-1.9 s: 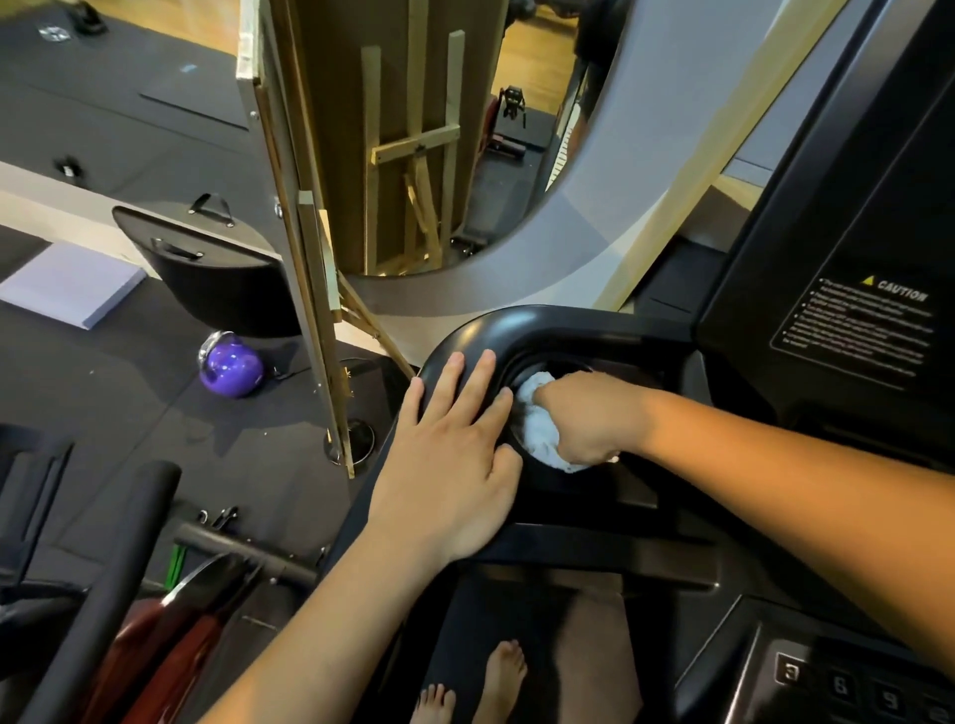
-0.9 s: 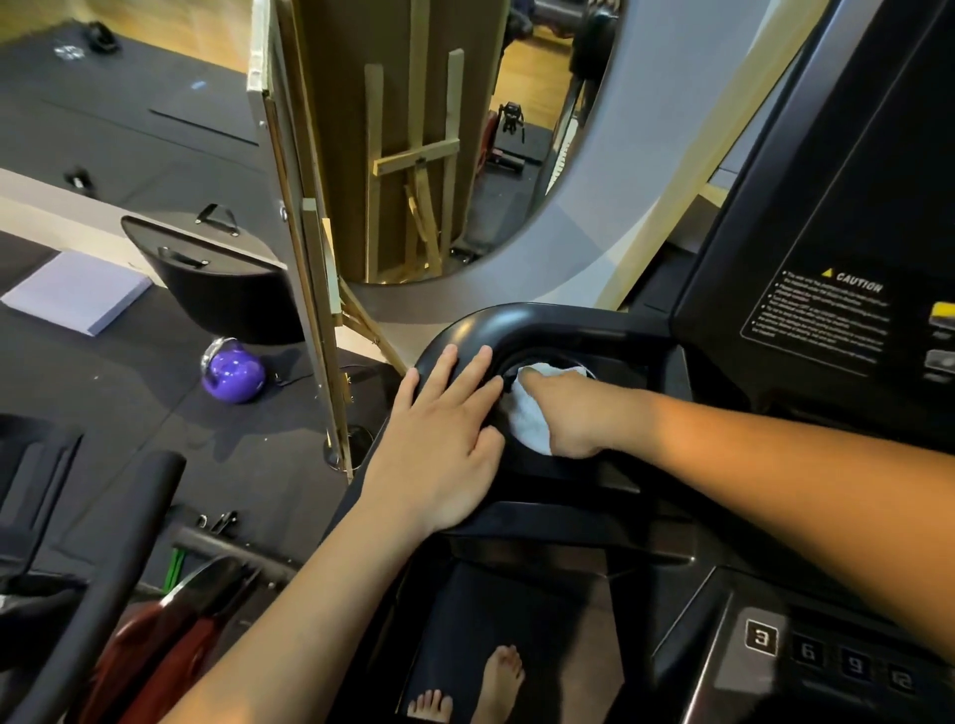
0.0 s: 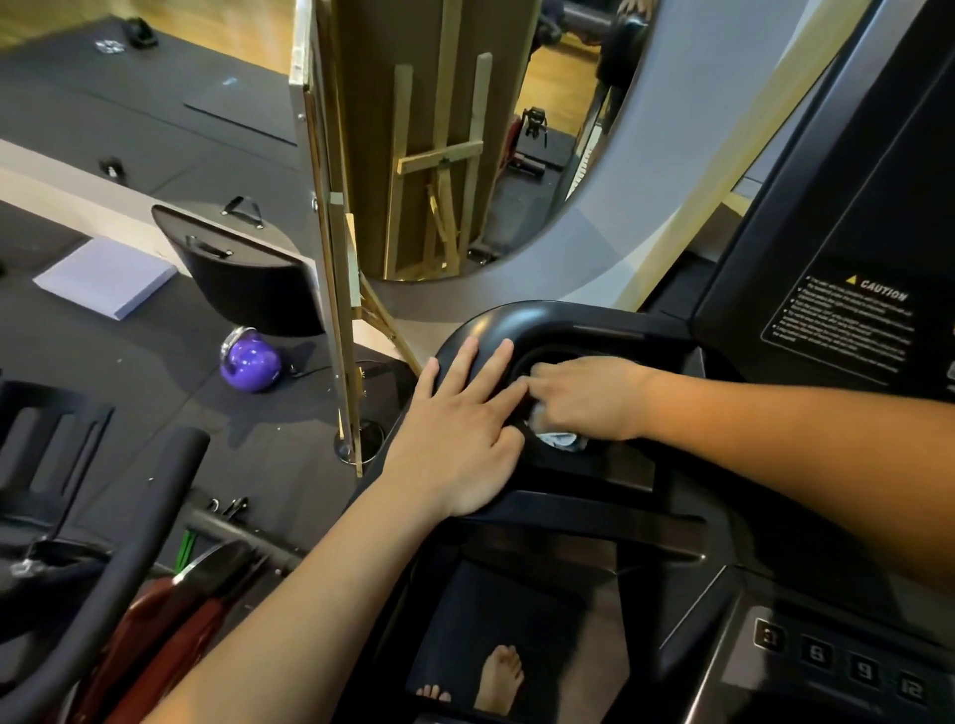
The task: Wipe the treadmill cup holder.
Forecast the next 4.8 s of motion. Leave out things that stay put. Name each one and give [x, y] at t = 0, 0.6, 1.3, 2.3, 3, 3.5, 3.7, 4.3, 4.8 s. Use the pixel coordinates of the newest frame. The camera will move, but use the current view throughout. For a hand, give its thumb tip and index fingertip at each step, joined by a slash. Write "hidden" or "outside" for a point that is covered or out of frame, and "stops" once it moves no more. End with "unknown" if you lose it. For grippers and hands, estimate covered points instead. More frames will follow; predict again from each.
white cleaning cloth: [557, 437] [551, 431] [565, 417] [582, 458] [647, 435] [608, 399] [604, 402] [534, 406] [488, 365]
left hand: [512, 420]/[532, 366] [507, 406]/[513, 341] [506, 412]/[518, 346] [551, 459]/[569, 417] [547, 431]/[547, 460] [494, 401]/[553, 360] [488, 405]/[536, 389] [464, 290]/[523, 298] [362, 292]/[379, 289]
right hand: [554, 423]/[536, 424] [543, 440]/[539, 427] [598, 430]/[583, 439] [638, 482]/[594, 467] [696, 395]/[683, 381] [690, 442]/[650, 385] [691, 405]/[659, 372] [615, 355]/[585, 374] [647, 275]/[640, 265]

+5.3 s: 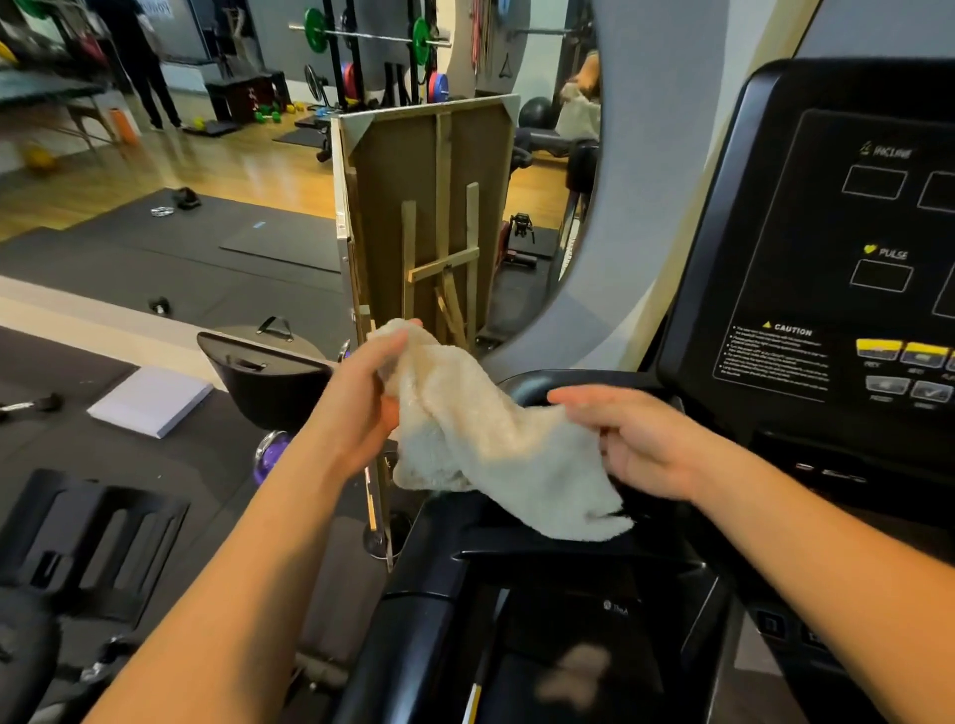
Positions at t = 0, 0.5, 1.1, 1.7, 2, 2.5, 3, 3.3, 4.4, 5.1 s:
white cleaning cloth: [500, 440] [520, 400] [523, 416] [576, 413] [563, 412] [603, 417] [550, 488] [606, 496] [580, 500] [564, 500]
left hand: [408, 335]/[424, 331] [417, 373]/[418, 356] [497, 346]/[507, 353] [548, 414]/[547, 369] [509, 366]/[515, 359] [533, 417]/[526, 390] [501, 442]/[499, 404] [502, 455]/[509, 410] stops
right hand: [562, 415]/[547, 406] [611, 339]/[621, 338] [529, 326]/[513, 346] [569, 412]/[554, 384] [569, 425]/[582, 395] [603, 396]/[595, 372] [508, 545]/[496, 502] [572, 546]/[590, 530] [551, 490]/[550, 503] [526, 530]/[552, 524]

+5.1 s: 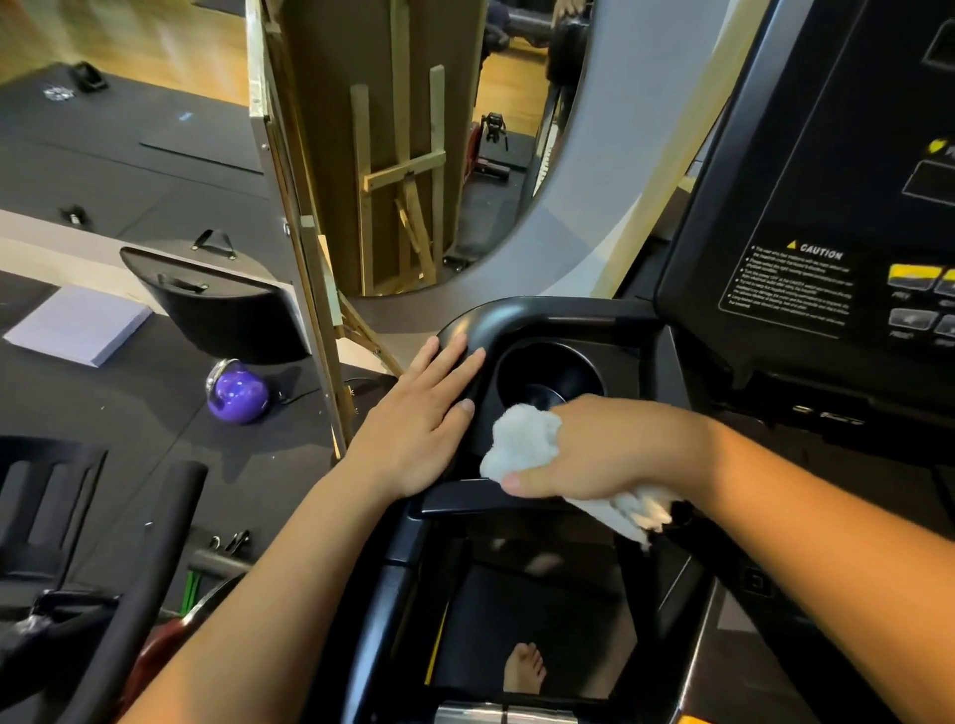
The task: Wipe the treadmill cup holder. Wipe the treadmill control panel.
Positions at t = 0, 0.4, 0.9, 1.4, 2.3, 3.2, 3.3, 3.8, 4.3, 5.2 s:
white cleaning cloth: [540, 451] [542, 465] [536, 461] [538, 467] [555, 462] [561, 463] [523, 466] [543, 447] [516, 451] [716, 432]
left hand: [468, 395]/[482, 343] [471, 393]/[483, 344] [467, 399]/[483, 348] [460, 393]/[482, 349] [486, 399]/[487, 346] [479, 369]/[503, 341] [481, 367]/[505, 341] [484, 378]/[504, 342] [484, 365]/[509, 344] [662, 490]/[656, 445]
right hand: [496, 487]/[525, 476] [522, 489]/[511, 470] [595, 454]/[549, 437] [587, 455]/[543, 445] [606, 467]/[552, 455] [624, 454]/[553, 447] [558, 458]/[496, 446] [475, 487]/[444, 484] [528, 471]/[488, 473] [670, 478]/[680, 417]

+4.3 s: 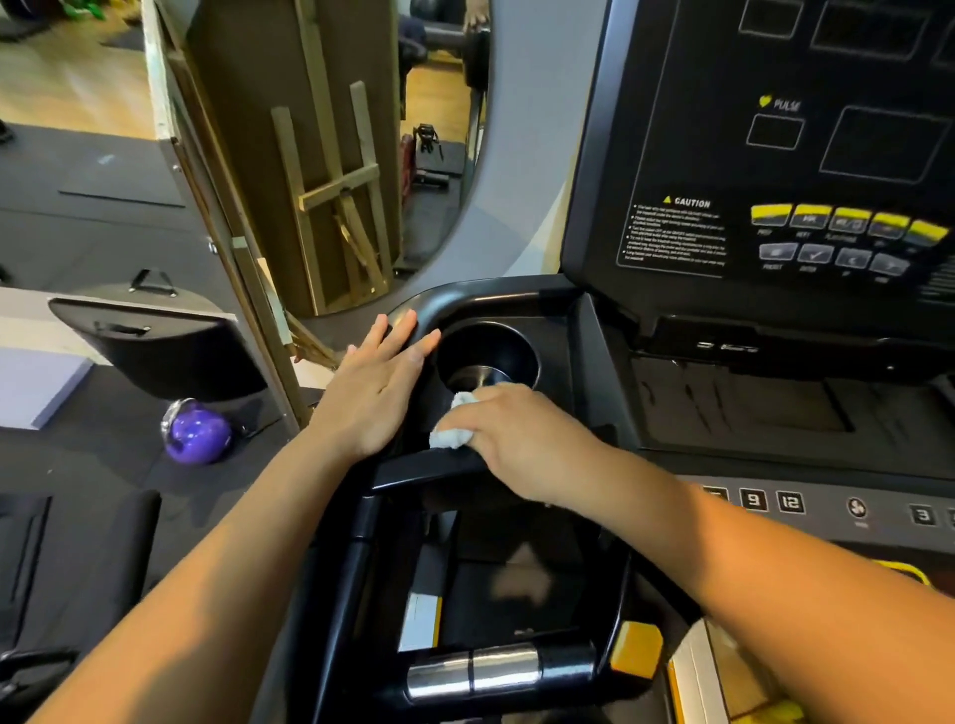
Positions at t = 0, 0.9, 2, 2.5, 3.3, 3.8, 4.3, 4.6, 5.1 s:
white cleaning cloth: [455, 421] [627, 372] [741, 399] [717, 380] [808, 396] [799, 393] [887, 400] [872, 415] [933, 401]
left hand: [415, 345]/[441, 326] [590, 433]/[585, 397] [650, 421]/[616, 358] [662, 394]/[643, 338] [731, 398]/[673, 345] [747, 418]/[684, 373] [798, 452]/[713, 384] [848, 467]/[770, 399] [862, 463]/[780, 401]
right hand: [469, 437]/[431, 445] [593, 420]/[596, 365] [747, 430]/[715, 417] [704, 420]/[676, 390] [813, 432]/[793, 425] [780, 421]/[779, 424] [873, 429]/[866, 421] [864, 442]/[860, 442] [935, 422]/[926, 424]

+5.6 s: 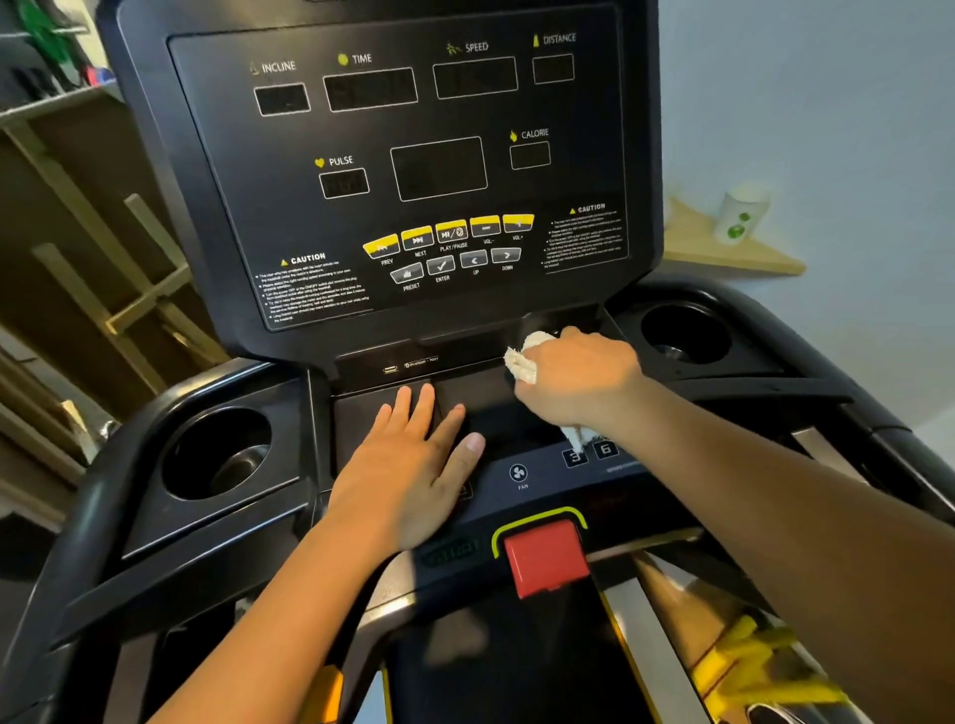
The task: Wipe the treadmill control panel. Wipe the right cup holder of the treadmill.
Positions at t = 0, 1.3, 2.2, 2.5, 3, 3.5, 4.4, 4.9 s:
white cleaning cloth: [531, 363] [590, 381] [676, 373] [643, 347] [672, 360] [703, 359] [774, 355] [672, 348]
left hand: [478, 439]/[463, 394] [523, 447]/[518, 401] [654, 418]/[615, 369] [676, 383]/[645, 348] [675, 378]/[643, 339] [710, 373]/[668, 333] [721, 368]/[659, 326] [703, 362]/[640, 322]
right hand: [518, 371]/[535, 366] [586, 419]/[584, 399] [676, 405]/[656, 377] [642, 377]/[619, 350] [678, 398]/[649, 370] [697, 384]/[677, 370] [757, 376]/[742, 356] [666, 349]/[662, 361]

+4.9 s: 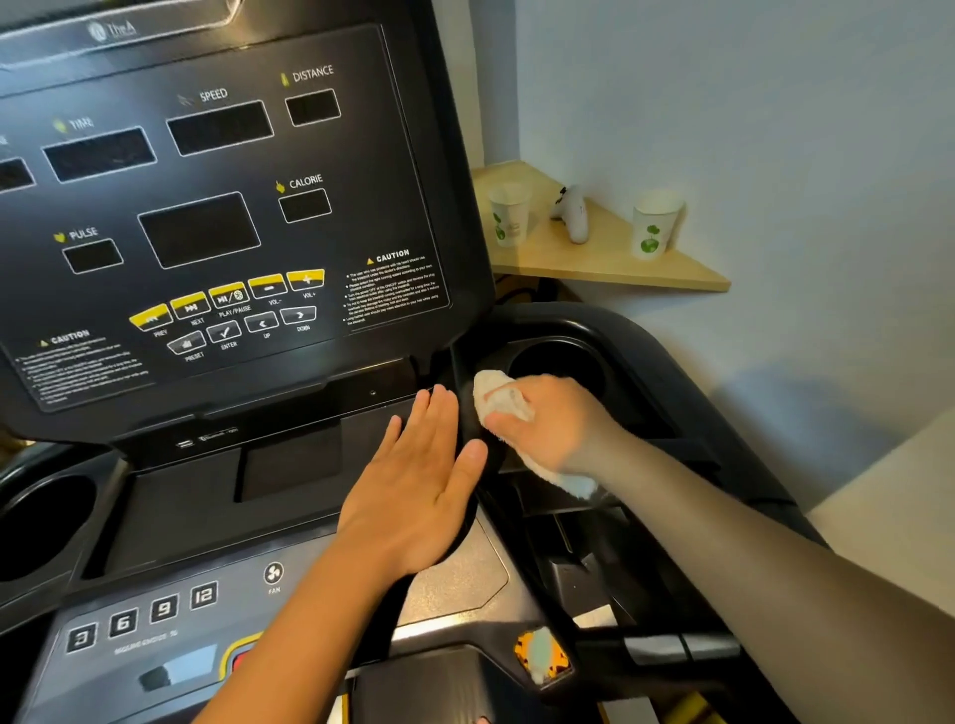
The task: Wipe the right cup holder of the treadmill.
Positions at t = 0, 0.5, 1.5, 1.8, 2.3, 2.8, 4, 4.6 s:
white cleaning cloth: [507, 406] [485, 403] [495, 355] [552, 337] [573, 402] [668, 398] [652, 387] [613, 361]
left hand: [472, 447]/[452, 383] [495, 456]/[464, 384] [493, 460]/[458, 390] [487, 464]/[457, 394] [513, 460]/[476, 391] [547, 467]/[513, 387] [596, 527]/[593, 408] [652, 502]/[631, 397]
right hand: [492, 411]/[502, 419] [471, 418]/[464, 407] [517, 404]/[485, 354] [551, 379]/[557, 340] [561, 412]/[570, 402] [656, 435]/[661, 413] [632, 400]/[651, 391] [606, 379]/[598, 362]

